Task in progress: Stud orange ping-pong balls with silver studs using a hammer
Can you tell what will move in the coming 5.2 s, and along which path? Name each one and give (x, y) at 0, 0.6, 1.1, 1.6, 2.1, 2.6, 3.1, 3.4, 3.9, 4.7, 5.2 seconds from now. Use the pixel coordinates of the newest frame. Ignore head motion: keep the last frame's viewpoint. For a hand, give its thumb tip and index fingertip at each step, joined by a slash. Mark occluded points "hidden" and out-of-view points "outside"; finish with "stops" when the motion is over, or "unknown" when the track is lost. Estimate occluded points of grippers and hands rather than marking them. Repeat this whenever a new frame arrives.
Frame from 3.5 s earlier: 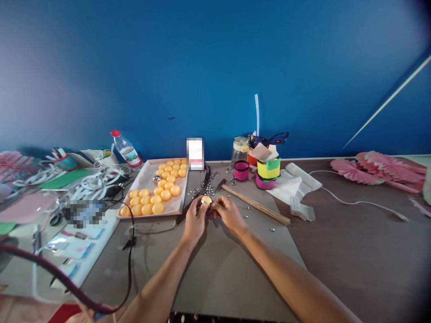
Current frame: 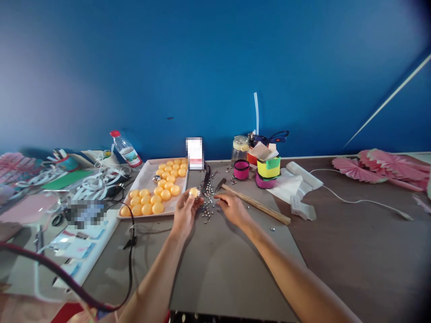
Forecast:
partly studded orange ping-pong ball: (195, 194) (198, 195) (203, 197) (207, 199) (208, 201) (209, 202) (203, 196) (202, 197) (203, 197) (208, 201) (209, 203)
left hand: (196, 195)/(196, 192) (198, 197)/(198, 193) (203, 199)/(202, 195) (207, 202)/(206, 195) (208, 203)/(207, 196) (211, 205)/(208, 196) (200, 199)/(203, 193) (200, 199)/(203, 194) (201, 199)/(203, 195) (207, 202)/(208, 195) (211, 204)/(211, 196)
right hand: (217, 203)/(213, 201) (220, 210)/(217, 212) (218, 197)/(217, 198) (214, 202)/(216, 203) (213, 204)/(216, 204) (212, 203)/(217, 205) (216, 207)/(211, 206) (213, 207)/(212, 210) (219, 206)/(215, 208) (216, 199)/(217, 201) (215, 203)/(218, 203)

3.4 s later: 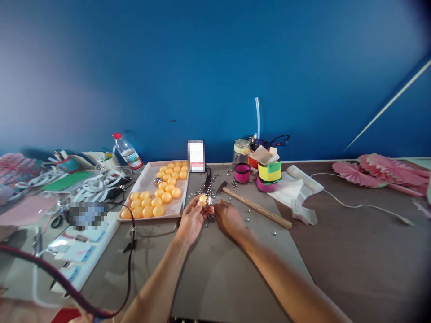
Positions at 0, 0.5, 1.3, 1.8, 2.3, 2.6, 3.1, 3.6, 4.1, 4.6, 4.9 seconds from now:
partly studded orange ping-pong ball: (204, 200) (204, 200) (210, 204) (211, 207) (211, 206) (206, 201) (203, 200) (203, 200) (206, 202) (209, 205) (209, 205)
left hand: (202, 202)/(205, 197) (202, 202)/(205, 198) (209, 206)/(210, 199) (212, 208)/(212, 199) (211, 207)/(212, 198) (204, 204)/(207, 196) (202, 203)/(204, 195) (202, 203)/(204, 196) (206, 204)/(207, 197) (209, 206)/(211, 198) (209, 206)/(211, 199)
right hand: (214, 210)/(213, 213) (220, 209)/(216, 211) (218, 203)/(219, 205) (217, 207)/(219, 207) (220, 200)/(222, 202) (219, 207)/(213, 204) (219, 210)/(214, 213) (220, 204)/(218, 203) (217, 202)/(219, 203) (214, 205)/(216, 206) (214, 206)/(216, 207)

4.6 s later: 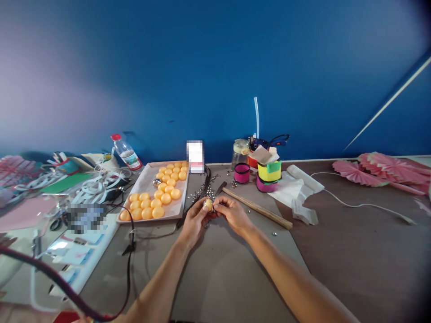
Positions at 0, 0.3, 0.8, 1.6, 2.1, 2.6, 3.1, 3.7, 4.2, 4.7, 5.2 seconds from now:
partly studded orange ping-pong ball: (208, 205) (208, 206) (208, 206) (195, 201) (199, 201) (204, 204) (208, 206) (208, 207) (208, 206) (206, 203) (203, 202)
left hand: (208, 207)/(210, 199) (208, 207)/(210, 200) (209, 207)/(211, 200) (196, 199)/(198, 195) (200, 202)/(202, 194) (205, 205)/(205, 195) (209, 207)/(208, 200) (210, 208)/(208, 200) (211, 209)/(208, 200) (208, 206)/(208, 199) (203, 202)/(204, 200)
right hand: (213, 206)/(215, 207) (213, 207)/(215, 208) (213, 208)/(218, 208) (217, 213)/(209, 213) (218, 211)/(215, 213) (217, 204)/(217, 202) (214, 206)/(216, 208) (213, 208)/(215, 209) (213, 208)/(218, 207) (218, 200)/(219, 201) (212, 212)/(208, 213)

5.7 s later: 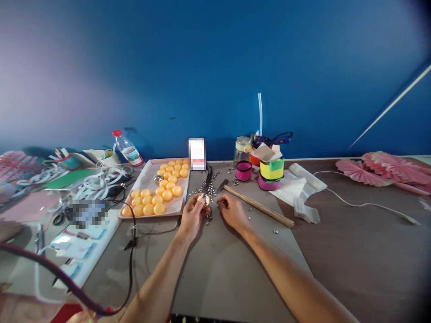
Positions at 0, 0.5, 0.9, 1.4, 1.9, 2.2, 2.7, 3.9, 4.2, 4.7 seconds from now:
left hand: (204, 199)/(204, 196) (205, 200)/(207, 197) (202, 198)/(205, 195) (208, 202)/(208, 195) (211, 204)/(210, 196) (212, 205)/(211, 196) (207, 201)/(208, 194) (204, 200)/(206, 195) (205, 201)/(207, 195) (210, 203)/(211, 196)

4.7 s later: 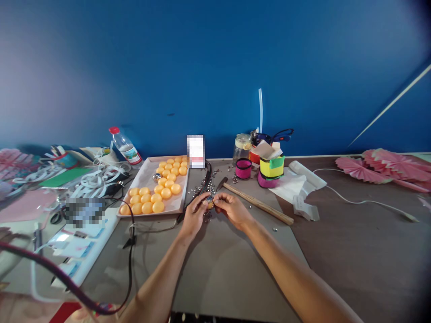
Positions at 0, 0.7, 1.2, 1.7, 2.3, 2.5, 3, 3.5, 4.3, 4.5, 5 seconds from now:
partly studded orange ping-pong ball: (209, 203) (210, 204) (201, 197) (197, 196) (198, 196) (199, 196) (200, 195) (202, 195) (207, 196) stops
left hand: (210, 201)/(211, 194) (213, 204)/(214, 197) (196, 194)/(199, 190) (191, 192)/(196, 190) (193, 193)/(196, 190) (194, 194)/(197, 190) (197, 195)/(196, 188) (200, 197)/(198, 191) (206, 201)/(203, 193) stops
right hand: (214, 202)/(215, 204) (214, 206)/(218, 205) (217, 200)/(214, 199) (210, 208)/(209, 212) (211, 211)/(209, 214) (212, 207)/(209, 210) (218, 202)/(213, 201) (214, 202)/(217, 200) stops

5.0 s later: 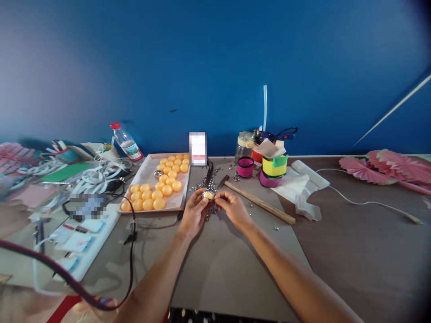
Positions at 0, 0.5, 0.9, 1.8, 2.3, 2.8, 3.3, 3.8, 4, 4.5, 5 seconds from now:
right hand: (215, 199)/(216, 200) (215, 200)/(217, 201) (214, 199)/(219, 202) (218, 208)/(213, 209) (221, 199)/(220, 199) (221, 196)/(221, 194) (218, 199)/(219, 199) (218, 199)/(220, 200) (218, 201)/(219, 201) (217, 200)/(220, 199) (220, 195)/(223, 197)

